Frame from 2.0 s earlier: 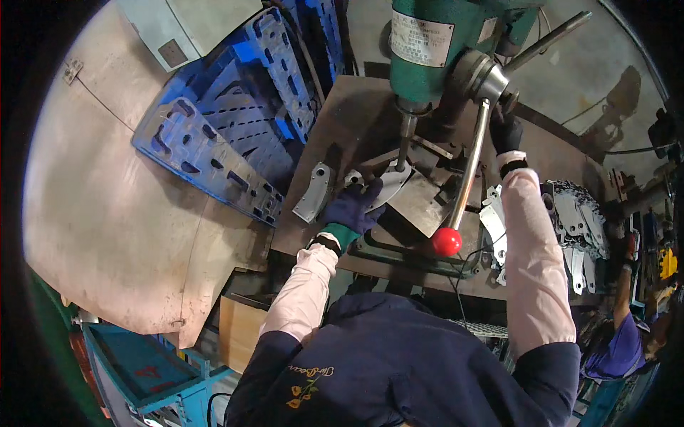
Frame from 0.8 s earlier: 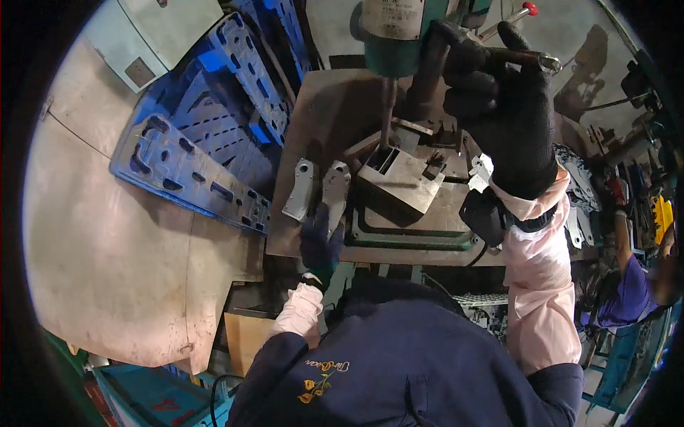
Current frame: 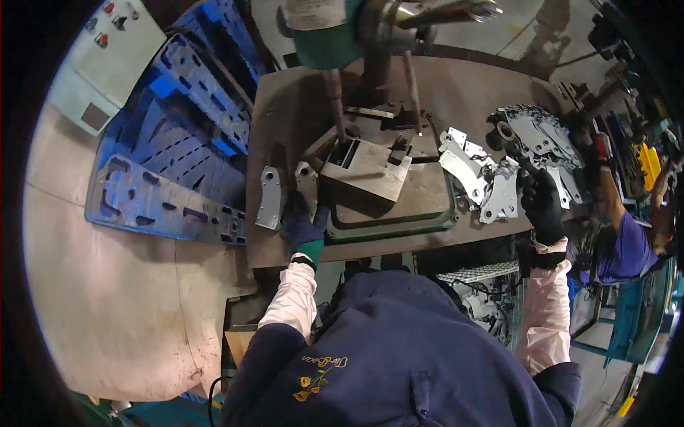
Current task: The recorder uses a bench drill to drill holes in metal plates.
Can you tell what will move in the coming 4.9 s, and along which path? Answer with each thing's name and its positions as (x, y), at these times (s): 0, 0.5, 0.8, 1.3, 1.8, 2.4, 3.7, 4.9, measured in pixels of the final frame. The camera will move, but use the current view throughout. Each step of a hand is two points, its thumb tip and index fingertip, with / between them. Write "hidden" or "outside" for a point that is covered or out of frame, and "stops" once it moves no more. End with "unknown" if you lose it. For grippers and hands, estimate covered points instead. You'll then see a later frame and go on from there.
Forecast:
curved gray metal plate: (462, 172) (462, 172) (462, 168) (460, 163) (419, 202) (361, 178) (336, 162) (335, 164)
left hand: (323, 210)/(298, 196) (313, 209)/(288, 196) (313, 205)/(285, 189) (303, 198)/(288, 183) (362, 187)/(402, 204) (347, 220)/(344, 200) (339, 190)/(327, 163) (338, 190)/(326, 163)
right hand: (539, 172)/(529, 166) (492, 229)/(496, 222) (468, 228)/(476, 225) (461, 189)/(464, 179) (467, 209)/(465, 213) (415, 165)/(404, 157) outside/(399, 7) (376, 110)/(353, 112)

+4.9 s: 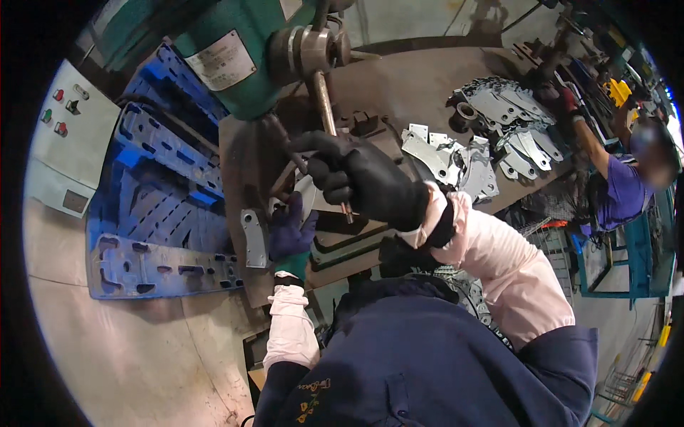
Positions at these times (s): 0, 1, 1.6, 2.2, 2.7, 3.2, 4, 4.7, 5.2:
three-spoke drill feed handle with red knob: (317, 50) (319, 58) (330, 53) (338, 49) (324, 48) (320, 49) (313, 42) (315, 53) (315, 53)
curved gray metal plate: (306, 194) (305, 194) (308, 191) (310, 190) (303, 195) (308, 192) (278, 225) stops
left hand: (315, 218)/(297, 196) (315, 220)/(296, 198) (315, 221)/(296, 199) (318, 219)/(300, 196) (312, 224)/(294, 204) (316, 218)/(298, 195) (297, 245)/(276, 234) (303, 244)/(278, 232) (296, 245)/(268, 237)
right hand: (314, 146)/(294, 153) (334, 135)/(334, 142) (341, 122)/(344, 122) (350, 78)/(354, 71) (340, 118)/(344, 118) (315, 146)/(297, 157) (334, 19)/(292, 58) (521, 158)/(506, 155) (455, 231)/(463, 219)

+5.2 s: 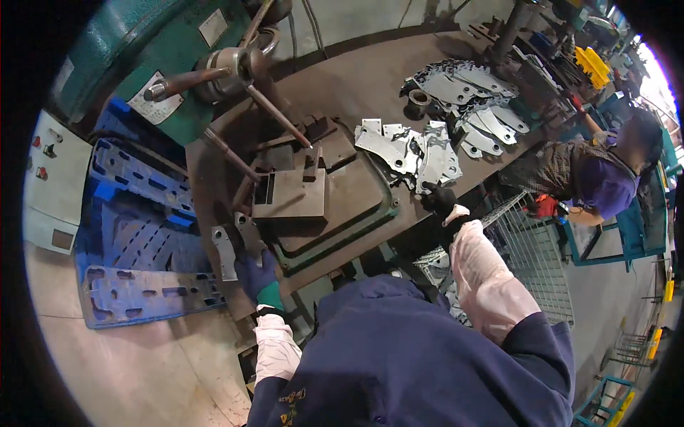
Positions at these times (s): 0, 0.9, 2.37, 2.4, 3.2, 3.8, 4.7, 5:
three-spoke drill feed handle with red knob: (237, 72) (237, 72) (242, 54) (240, 55) (253, 60) (273, 53) (277, 54) (278, 49)
curved gray metal plate: (250, 237) (239, 224) stops
curved gray metal plate: (432, 163) (425, 148) (258, 204) (258, 204) (259, 203) stops
left hand: (265, 253)/(239, 249) (276, 254)/(264, 237) (279, 223)/(255, 205) stops
right hand: (425, 218)/(432, 205) (432, 193)/(429, 181) (231, 49)/(197, 84) (226, 49)/(193, 83) (258, 157)/(238, 168) (274, 151)/(272, 153) (285, 119)/(279, 116) (291, 109)/(290, 103)

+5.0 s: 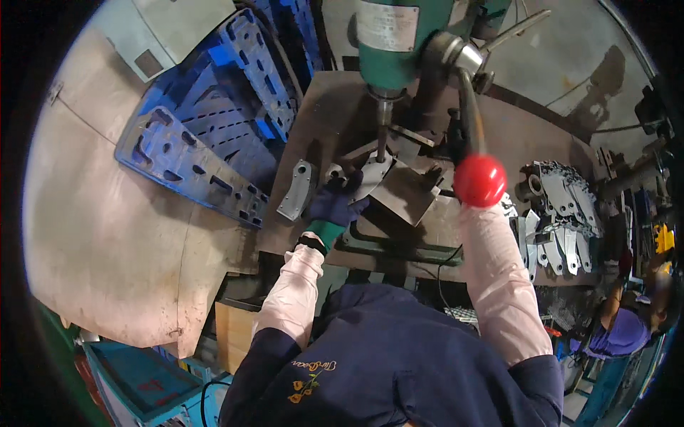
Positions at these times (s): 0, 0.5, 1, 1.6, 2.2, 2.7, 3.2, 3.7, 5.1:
three-spoke drill feed handle with red knob: (466, 62) (484, 71) (462, 67) (475, 58) (465, 67) stops
curved gray metal plate: (371, 177) (378, 173) (371, 178) (356, 201) (329, 192) (334, 193) (333, 181) stops
curved gray metal plate: (530, 257) (530, 257) (530, 257) (530, 257) (530, 257) (530, 257) (530, 261) (535, 259) (371, 189)
left hand: (364, 202)/(359, 172) (374, 202)/(366, 172) (364, 204)/(359, 173) (351, 231)/(343, 201) (336, 218)/(320, 194) (336, 218)/(320, 198) (327, 229)/(307, 204) (315, 241)/(298, 221) (366, 218)/(357, 189)
right hand: (448, 120)/(450, 115) (481, 95)/(483, 90) (426, 144)/(420, 150) (497, 56)/(441, 51) (514, 93)/(471, 86) (537, 281)/(542, 278) (517, 274)/(526, 274) (528, 271)/(531, 270) (533, 78)/(455, 72)

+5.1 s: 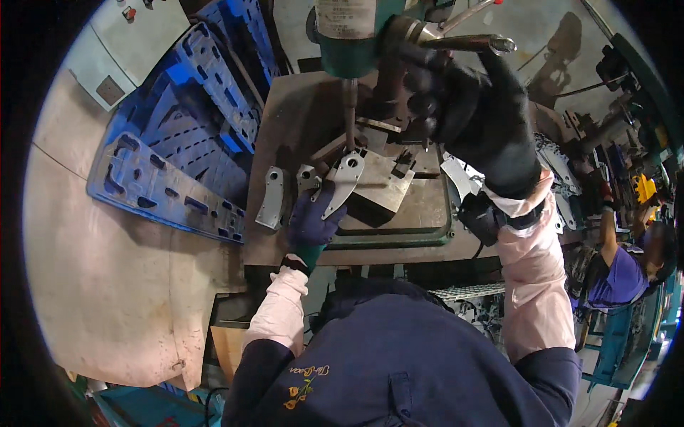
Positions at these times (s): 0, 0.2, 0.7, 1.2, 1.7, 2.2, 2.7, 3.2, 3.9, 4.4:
three-spoke drill feed handle with red knob: (427, 43) (426, 43) (423, 40) (426, 48) (425, 48) (429, 50) (428, 47) (440, 51) (425, 50) (425, 43)
curved gray metal plate: (344, 184) (343, 175) (344, 173) (344, 173) (344, 173) (345, 175) (342, 174) (344, 174) (345, 172) (332, 191)
left hand: (344, 214)/(330, 186) (344, 200)/(331, 174) (342, 197)/(334, 170) (342, 198)/(332, 170) (340, 200)/(330, 172) (342, 201)/(333, 171) (339, 202)/(329, 174) (343, 202)/(333, 175) (342, 198)/(333, 170) (333, 224)/(324, 199)
right hand: (491, 45)/(414, 49) (472, 18)/(419, 27) (449, 78)/(414, 64) (396, 140)/(382, 155) (404, 125)/(393, 131) (408, 119)/(405, 118) (418, 106)/(414, 103) (434, 75)/(435, 71) (398, 132)/(374, 130) (459, 17)/(425, 31)

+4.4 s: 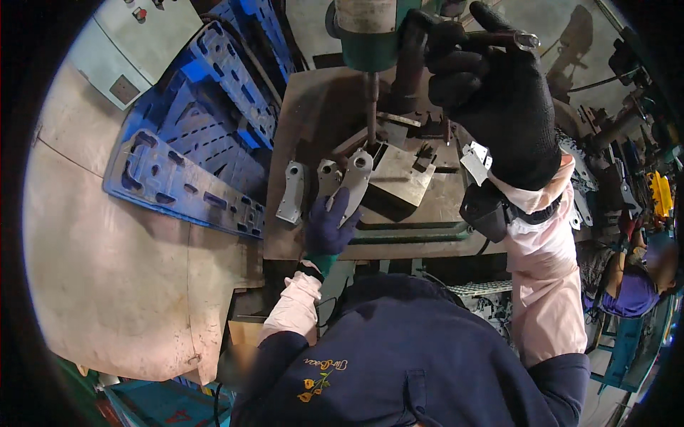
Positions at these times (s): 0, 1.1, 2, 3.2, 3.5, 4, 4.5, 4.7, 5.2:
curved gray metal plate: (355, 184) (290, 193) stops
curved gray metal plate: (526, 195) (526, 195) (529, 203) (367, 174) (365, 166) stops
left hand: (356, 217)/(347, 192) (301, 215)/(285, 197) (316, 238)/(306, 220) (366, 203)/(357, 175) (364, 191)/(359, 165) (363, 195)/(357, 165) (366, 193)/(356, 166) (366, 193)/(355, 165) (360, 196)/(353, 168)
right hand: (482, 12)/(451, 25) (549, 205)/(545, 200) (520, 208)/(520, 209) (504, 31)/(460, 31) (487, 21)/(450, 18) (453, 122)/(416, 117) (414, 142)/(408, 138) (415, 138)/(411, 136) (422, 121)/(419, 124)

